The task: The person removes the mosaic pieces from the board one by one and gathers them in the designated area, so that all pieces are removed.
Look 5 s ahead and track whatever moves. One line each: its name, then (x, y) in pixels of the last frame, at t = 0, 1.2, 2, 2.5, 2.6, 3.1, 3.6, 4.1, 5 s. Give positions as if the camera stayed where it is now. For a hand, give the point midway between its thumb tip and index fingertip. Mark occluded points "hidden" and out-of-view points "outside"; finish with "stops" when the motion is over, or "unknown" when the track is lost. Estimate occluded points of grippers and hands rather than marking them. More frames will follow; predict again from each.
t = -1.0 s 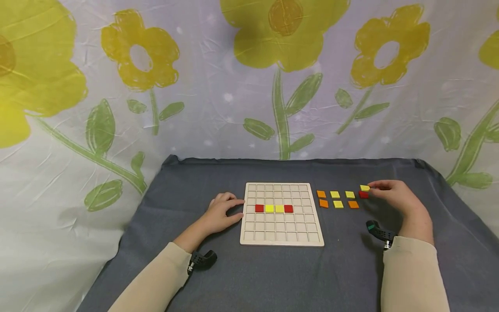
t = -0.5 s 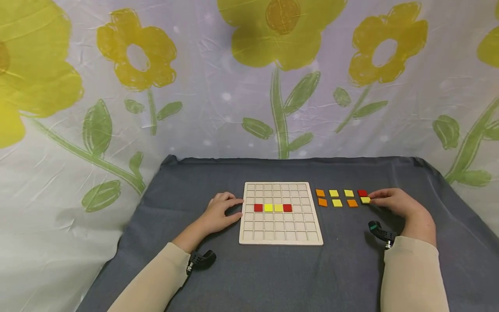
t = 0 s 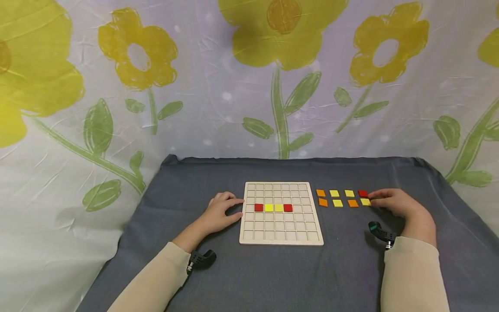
red square tile: (288, 208) (288, 208) (288, 208) (288, 208) (288, 208) (287, 208) (287, 208) (287, 207) (295, 197)
right hand: (361, 199) (328, 183) (292, 201) (282, 208) (282, 208) (283, 210) (284, 211) (285, 210) (290, 200)

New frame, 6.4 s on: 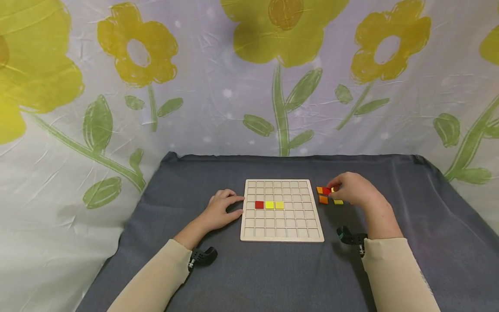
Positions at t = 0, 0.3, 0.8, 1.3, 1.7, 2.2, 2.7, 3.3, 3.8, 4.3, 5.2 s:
red square tile: (327, 191) (328, 198) (326, 208) stops
right hand: (321, 193) (321, 199) (320, 209) (320, 206) (320, 192) (310, 184) (293, 189) (278, 196) (274, 204) (277, 210) (275, 203)

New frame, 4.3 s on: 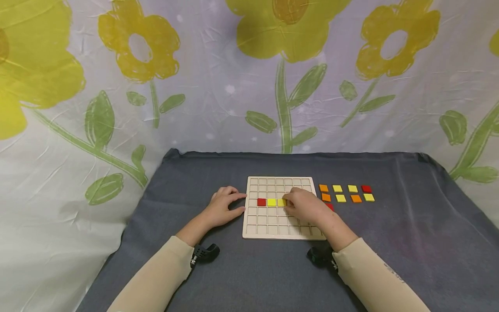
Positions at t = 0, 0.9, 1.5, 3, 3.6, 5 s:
yellow square tile: (281, 203) (282, 201) (292, 188) (334, 183) (342, 202) (345, 208)
right hand: (279, 207) (278, 201) (288, 189) (328, 184) (337, 203) (320, 186)

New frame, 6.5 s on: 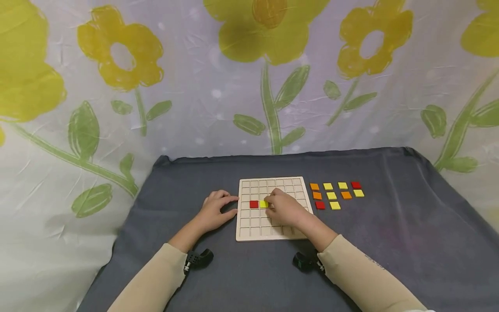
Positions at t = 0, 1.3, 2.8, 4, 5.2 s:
yellow square tile: (264, 204) (272, 192) (339, 187) (349, 207) (349, 207)
right hand: (259, 206) (267, 193) (331, 188) (342, 203) (298, 167)

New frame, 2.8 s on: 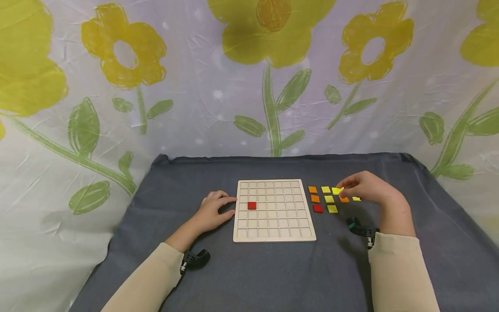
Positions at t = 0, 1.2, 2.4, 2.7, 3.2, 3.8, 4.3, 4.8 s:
yellow square tile: (338, 191) (347, 210) stops
right hand: (330, 191) (340, 206) (298, 169) (278, 176) (253, 195) (248, 205) stops

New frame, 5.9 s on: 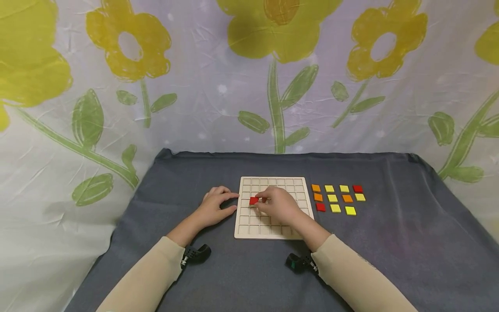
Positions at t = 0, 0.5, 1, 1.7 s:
red square tile: (254, 200) (271, 185) (301, 176) (339, 178)
right hand: (250, 200) (267, 185) (296, 176) (331, 177)

